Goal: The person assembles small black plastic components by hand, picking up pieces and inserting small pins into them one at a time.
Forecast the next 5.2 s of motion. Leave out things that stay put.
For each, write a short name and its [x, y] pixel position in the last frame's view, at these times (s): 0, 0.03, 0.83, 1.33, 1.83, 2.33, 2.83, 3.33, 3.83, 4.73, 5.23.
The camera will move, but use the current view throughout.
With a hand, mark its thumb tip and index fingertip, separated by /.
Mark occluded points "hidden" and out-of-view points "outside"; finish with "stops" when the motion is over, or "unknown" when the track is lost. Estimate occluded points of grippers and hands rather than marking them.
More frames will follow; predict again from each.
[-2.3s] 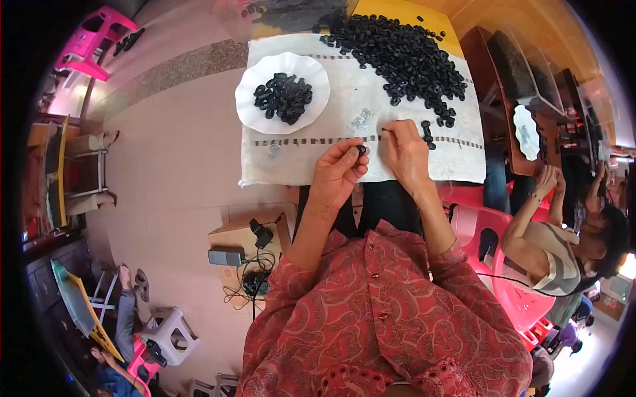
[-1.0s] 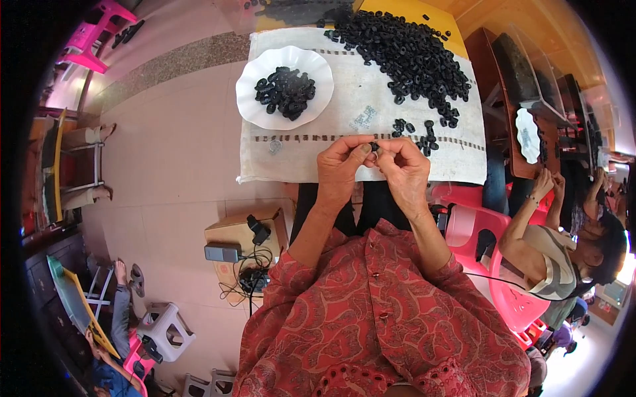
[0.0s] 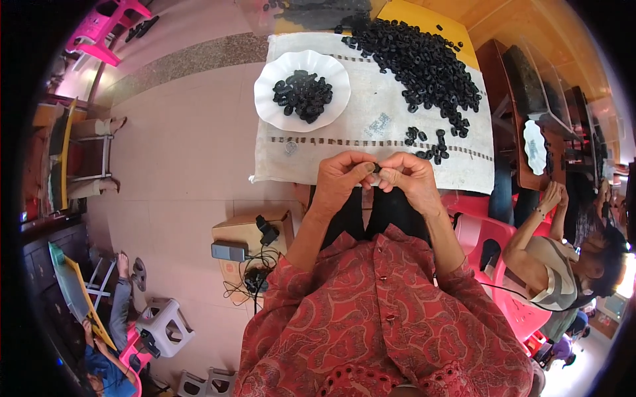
black oval plastic housing: [376, 168] [376, 169] [338, 131] [330, 100] hidden hidden hidden hidden hidden hidden hidden
black oval plastic housing: hidden hidden hidden [407, 144] [404, 162] [414, 166] [432, 169] [433, 168] [430, 168] [437, 166] [407, 168]
left hand: [369, 165]/[373, 161] [369, 166]/[373, 162] [331, 132]/[333, 125] [329, 108]/[329, 100] [400, 161]/[400, 164] [407, 161]/[407, 165] [427, 135]/[434, 131] [424, 134]/[432, 134] [429, 141]/[436, 138] [426, 157]/[432, 153] [402, 175]/[409, 165]
right hand: [385, 170]/[382, 167] [384, 170]/[382, 168] [406, 154]/[407, 148] [408, 148]/[411, 142] [406, 168]/[405, 160] [418, 170]/[416, 163] [432, 174]/[432, 164] [433, 173]/[433, 166] [431, 173]/[430, 165] [439, 172]/[439, 165] [414, 171]/[414, 162]

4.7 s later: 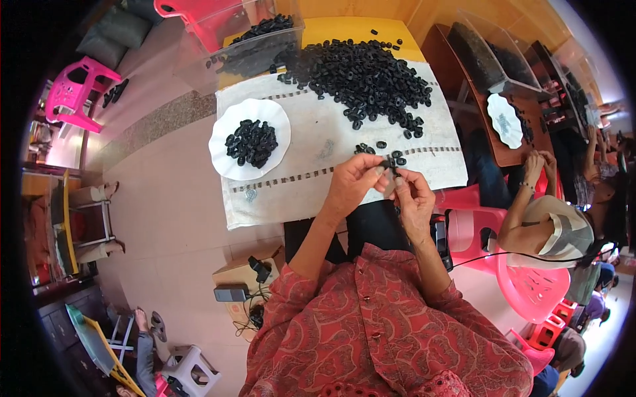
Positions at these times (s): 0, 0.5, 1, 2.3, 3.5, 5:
black oval plastic housing: [395, 175] [363, 185] [332, 184] [330, 174] [325, 176] [340, 180]
left hand: [378, 170]/[384, 164] [360, 193]/[365, 181] [326, 185]/[330, 178] [319, 176]/[325, 167] [317, 178]/[324, 170] [330, 182]/[336, 171]
right hand: [398, 180]/[397, 173] [370, 186]/[368, 177] [346, 165]/[345, 161] [343, 179]/[346, 175] [342, 180]/[333, 173] [351, 183]/[348, 179]

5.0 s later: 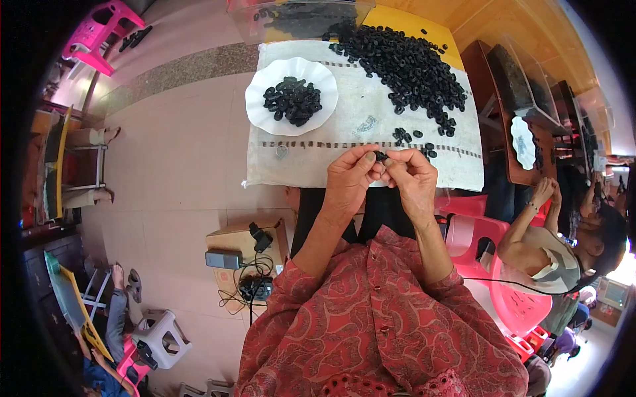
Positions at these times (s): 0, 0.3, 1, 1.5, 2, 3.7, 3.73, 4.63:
black oval plastic housing: [380, 156] [380, 156] [380, 157] [381, 159] [379, 168] [294, 113] [293, 112] hidden
left hand: [368, 156]/[375, 147] [369, 156]/[376, 148] [369, 157]/[376, 150] [371, 161]/[377, 153] [372, 168]/[377, 162] [295, 118]/[293, 113] [291, 115]/[288, 110] [351, 141]/[350, 137]
right hand: [390, 162]/[388, 156] [390, 161]/[388, 158] [390, 161]/[390, 158] [389, 163]/[390, 161] [386, 172]/[385, 173] [413, 148]/[413, 145] [415, 146]/[415, 142] [396, 146]/[402, 144]

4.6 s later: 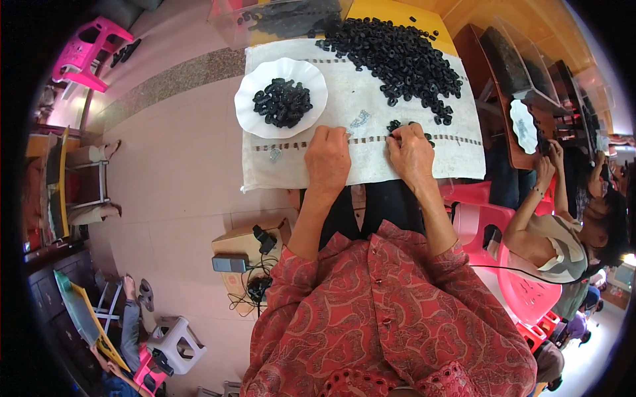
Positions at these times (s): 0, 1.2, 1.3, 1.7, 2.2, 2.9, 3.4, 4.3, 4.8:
black oval plastic housing: hidden [398, 135] [396, 137] [391, 144] [395, 149] [392, 153] [383, 165] stops
left hand: [344, 138]/[343, 135] [344, 140]/[345, 137] [346, 140]/[347, 136] [373, 149]/[375, 144] [382, 156]/[385, 148] [378, 156]/[380, 151] [373, 168]/[374, 164] [377, 166]/[378, 163] [379, 168]/[377, 165]
right hand: [391, 139]/[397, 137] [400, 139]/[403, 133] [397, 143]/[400, 137] [393, 150]/[392, 141] [404, 149]/[400, 145] [398, 154]/[397, 147] [392, 164]/[388, 159] [395, 163]/[394, 158] [394, 170]/[391, 164]

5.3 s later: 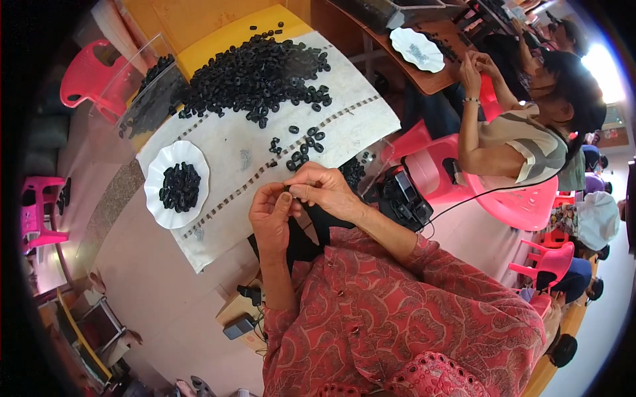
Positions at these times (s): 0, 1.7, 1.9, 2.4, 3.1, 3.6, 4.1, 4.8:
black oval plastic housing: [287, 189] [287, 193] [288, 195] [290, 184] [283, 173] stops
small black plastic insert: hidden hidden hidden [292, 164] [288, 174] [284, 176] stops
left hand: [285, 193]/[282, 185] [278, 195]/[276, 184] [280, 197]/[279, 186] [280, 189]/[279, 176] [268, 178]/[269, 171] stops
right hand: [294, 190]/[289, 188] [281, 169]/[277, 161] [282, 167]/[278, 160] [298, 165]/[294, 159] [293, 176]/[290, 170] [291, 178]/[287, 172] stops

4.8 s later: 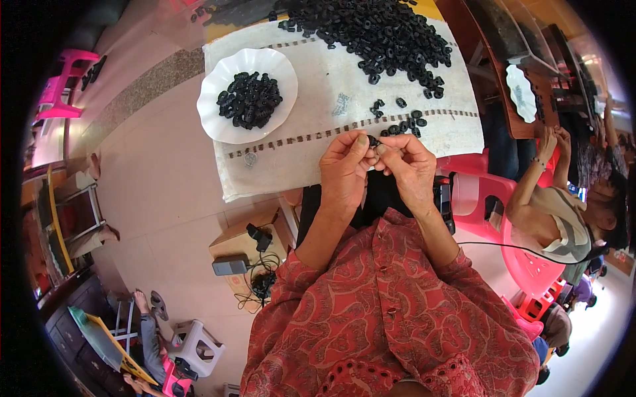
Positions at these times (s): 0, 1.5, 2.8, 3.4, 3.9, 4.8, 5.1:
black oval plastic housing: [372, 141] [364, 153] [350, 143] [271, 110] [280, 113] stops
small black plastic insert: [378, 144] [368, 155] hidden hidden hidden hidden hidden
left hand: [361, 139]/[363, 133] [354, 150]/[356, 144] [337, 139]/[343, 133] [275, 113]/[265, 104] [334, 119]/[331, 113] [338, 119]/[334, 112] [331, 116]/[329, 110]
right hand: [384, 148]/[381, 142] [372, 157]/[371, 154] [367, 154]/[365, 151] [367, 154]/[367, 153] [365, 156]/[366, 156] stops

